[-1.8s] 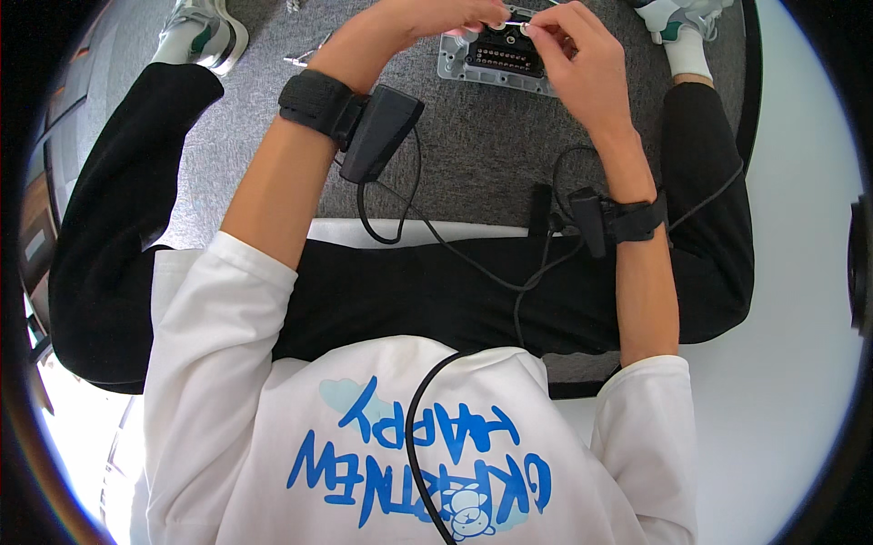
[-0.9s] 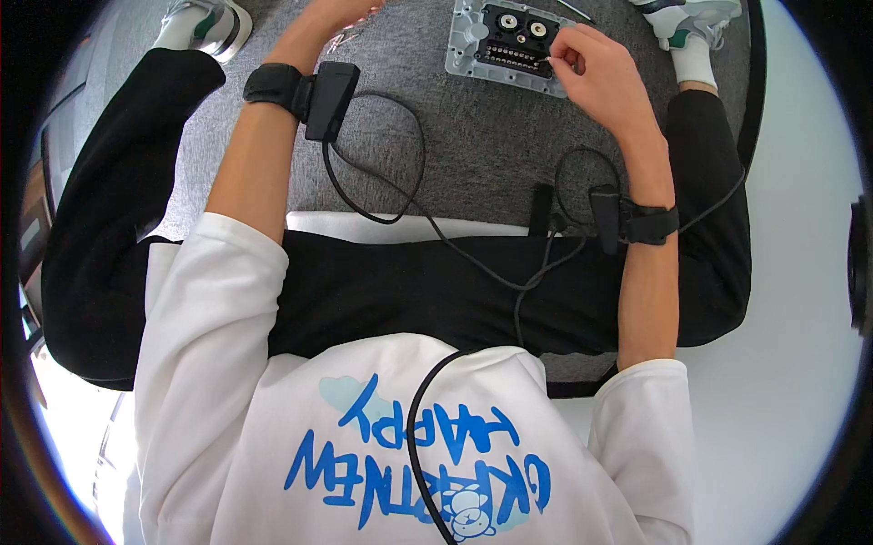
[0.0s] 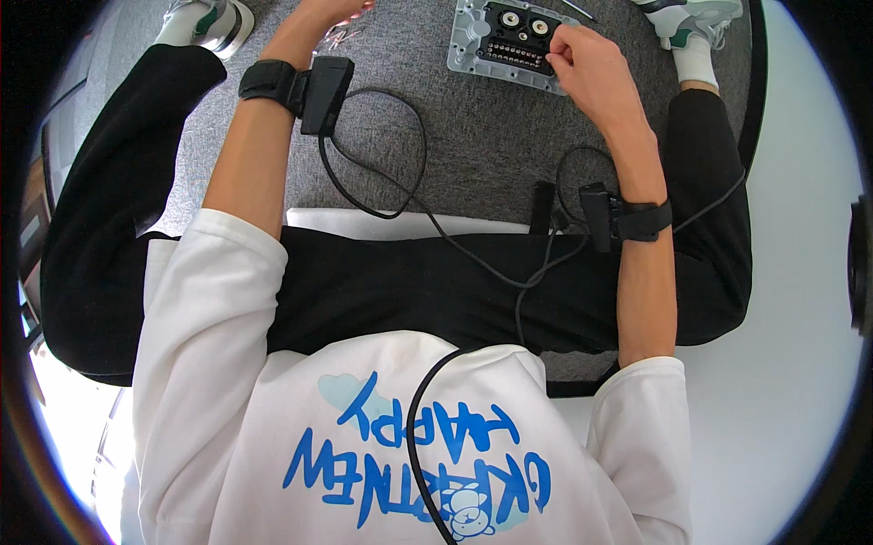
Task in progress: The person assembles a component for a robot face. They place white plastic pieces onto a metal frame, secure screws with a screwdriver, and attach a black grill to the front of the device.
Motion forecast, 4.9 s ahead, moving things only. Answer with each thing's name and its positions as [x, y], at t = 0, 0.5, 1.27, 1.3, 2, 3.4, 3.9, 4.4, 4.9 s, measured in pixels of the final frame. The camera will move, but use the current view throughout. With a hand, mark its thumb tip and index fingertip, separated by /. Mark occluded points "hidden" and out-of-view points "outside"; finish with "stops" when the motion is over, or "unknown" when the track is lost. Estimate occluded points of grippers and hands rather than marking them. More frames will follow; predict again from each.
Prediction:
left hand: outside/[367, 6] [322, 26]/[307, 24] outside/[465, 1] outside/[484, 8] [511, 14]/[513, 24] [346, 2]/[344, 6] [338, 38]/[324, 36] [344, 35]/[336, 32] [342, 29]/[332, 22]
right hand: [553, 52]/[558, 49] [551, 51]/[554, 50] [542, 36]/[552, 30] [538, 35]/[548, 29] [538, 30]/[544, 30] [511, 51]/[512, 48] [512, 46]/[513, 43] [512, 45]/[513, 41] [521, 44]/[524, 44]

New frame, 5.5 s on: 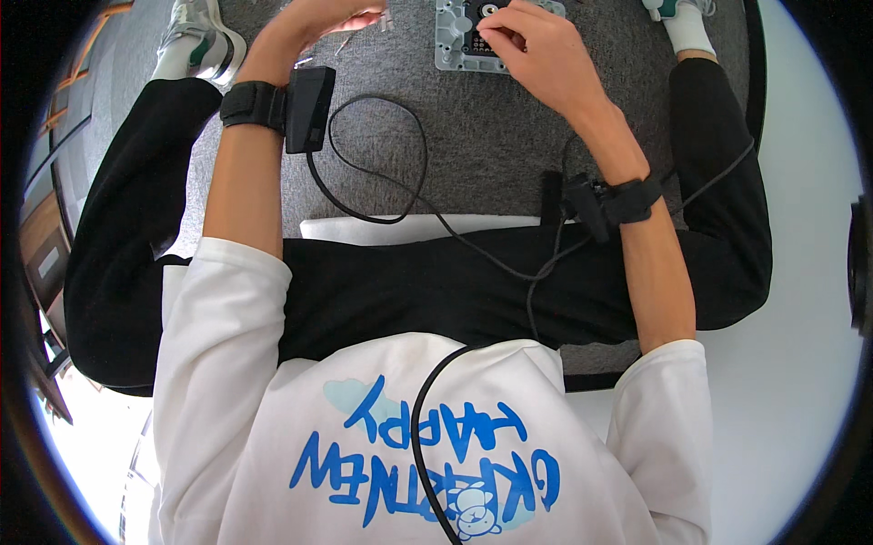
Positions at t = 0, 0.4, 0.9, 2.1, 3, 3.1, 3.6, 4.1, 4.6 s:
small silver-white pin: [386, 20] [462, 9] [490, 20] hidden hidden hidden hidden hidden hidden
small silver-white pin: hidden hidden hidden hidden [456, 22] [470, 21] [484, 13] [515, 13] [505, 31]
left hand: [370, 11]/[368, 14] outside outside/[442, 1] outside/[438, 5] [454, 5]/[455, 12] [462, 4]/[466, 12] [476, 2]/[480, 7] outside outside
right hand: [487, 31]/[490, 28] [465, 28]/[471, 27] [508, 25]/[514, 25] [497, 42]/[501, 39] [484, 28]/[494, 25] [480, 20]/[494, 16] [486, 20]/[490, 9] [508, 18]/[508, 9] [508, 28]/[505, 17]

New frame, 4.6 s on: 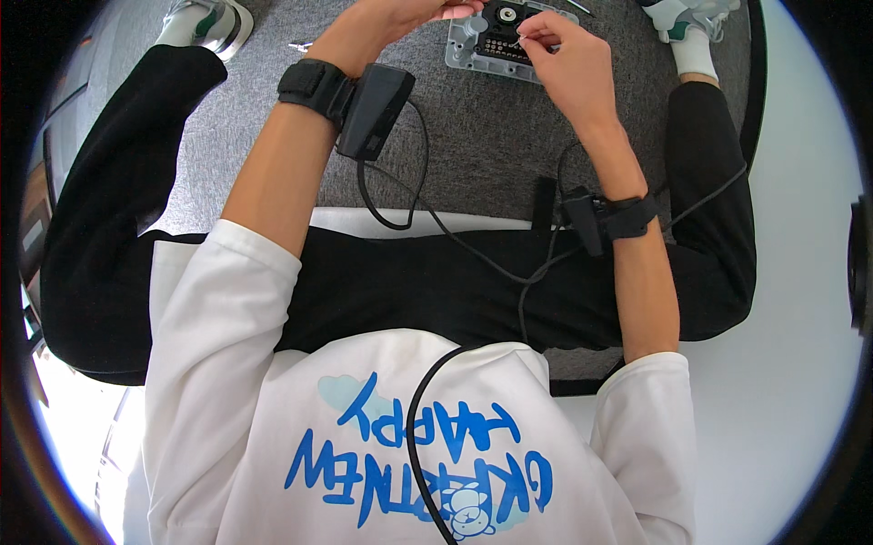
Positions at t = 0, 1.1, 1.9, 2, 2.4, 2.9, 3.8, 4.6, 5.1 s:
left hand: outside [488, 11]/[491, 8] [510, 19]/[527, 9] [510, 13]/[527, 7] outside [350, 30]/[343, 25] [524, 43]/[509, 39] [287, 34]/[283, 36] [319, 44]/[288, 46]
right hand: [522, 37]/[520, 26] [508, 30]/[515, 21] [506, 38]/[506, 29] [509, 35]/[507, 26] [528, 45]/[528, 43] [522, 54]/[521, 50] [524, 38]/[522, 30] [530, 54]/[534, 54] [516, 52]/[522, 49]

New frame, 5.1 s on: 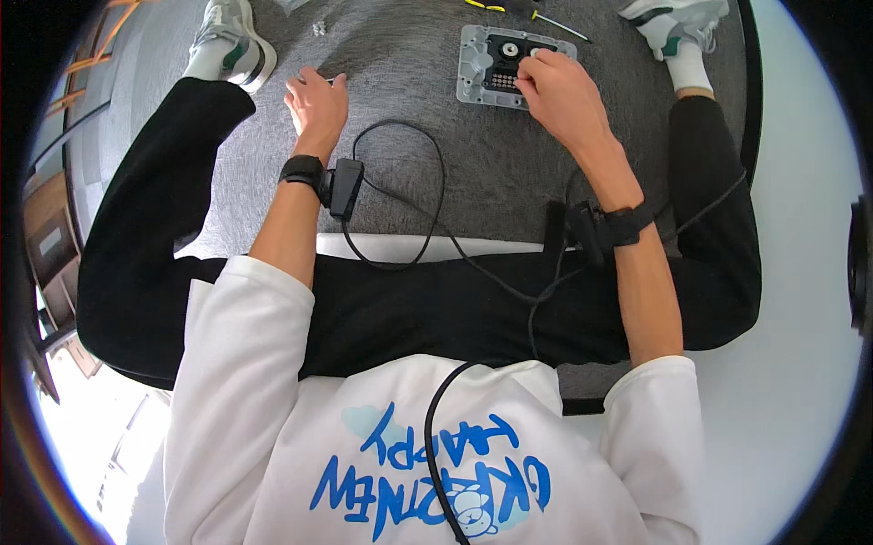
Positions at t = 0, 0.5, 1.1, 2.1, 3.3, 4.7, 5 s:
left hand: [337, 76]/[307, 77] [319, 77]/[310, 69] [323, 71]/[321, 70] [535, 1]/outside outside outside outside
right hand: [521, 79]/[527, 76] [523, 68]/[527, 63] [544, 61]/[546, 59] [597, 25]/[588, 24] [535, 81]/[534, 78] [548, 70]/[540, 57] [544, 77]/[539, 70]

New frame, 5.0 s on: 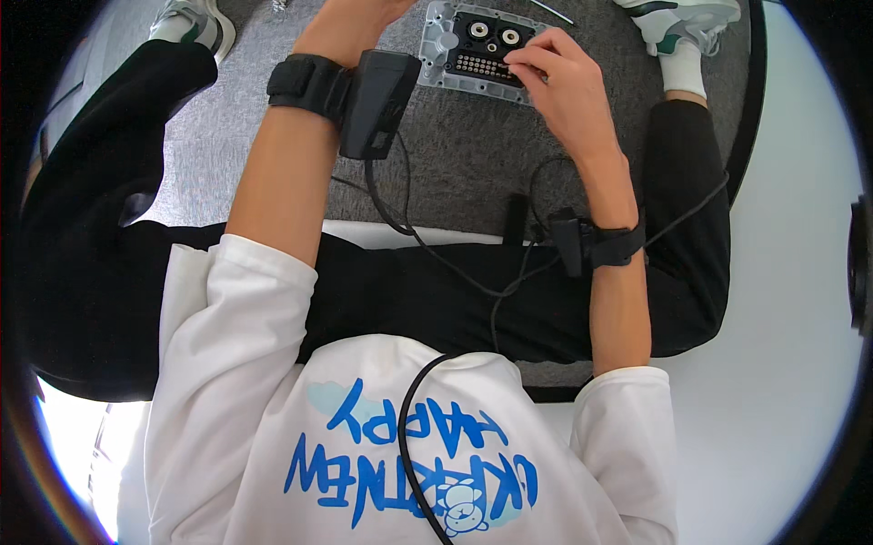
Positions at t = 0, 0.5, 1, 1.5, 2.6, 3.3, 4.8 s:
left hand: outside outside outside outside [515, 17]/[514, 30] outside outside/[410, 3]
right hand: [516, 62]/[511, 54] [512, 64]/[507, 55] [509, 64]/[504, 55] [511, 63]/[510, 53] [533, 40]/[541, 34] [516, 64]/[516, 59] [498, 210]/[509, 197]

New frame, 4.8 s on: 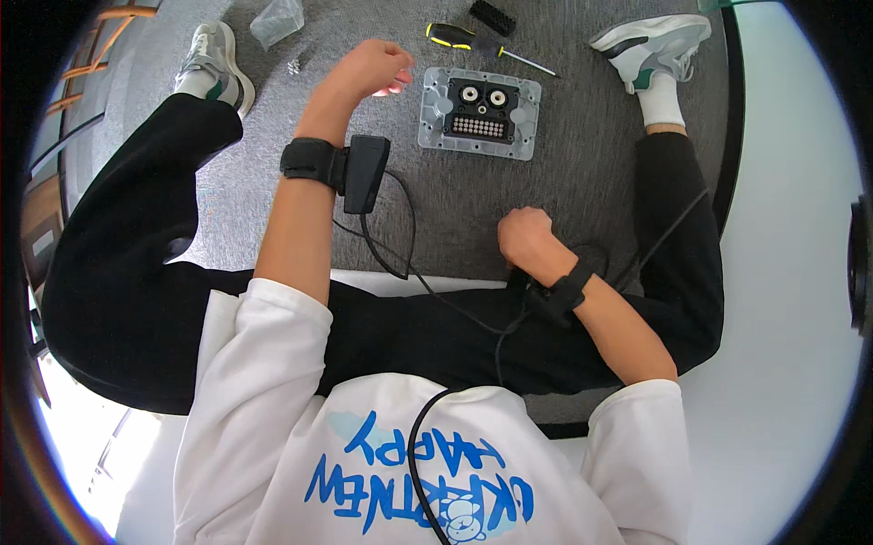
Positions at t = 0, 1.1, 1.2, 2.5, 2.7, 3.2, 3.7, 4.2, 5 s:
black perforated grill block: [492, 18] [498, 22] [503, 23] [476, 154] [490, 196] [487, 177] [482, 154] [479, 120] [466, 115]
left hand: [413, 61]/[410, 65] [452, 102]/[441, 111] [452, 102]/[442, 111] [462, 160]/[454, 149] [456, 179]/[449, 172] [439, 174]/[423, 171] [468, 185]/[460, 168] [461, 122]/[450, 107] [443, 110]/[417, 116]
right hand: [503, 255]/[514, 242] [505, 32]/[515, 17] [504, 35]/[515, 19] [507, 119]/[504, 130] [494, 142]/[500, 146] [505, 208]/[496, 180] [480, 169]/[485, 138] [489, 140]/[493, 116] [498, 131]/[490, 115]

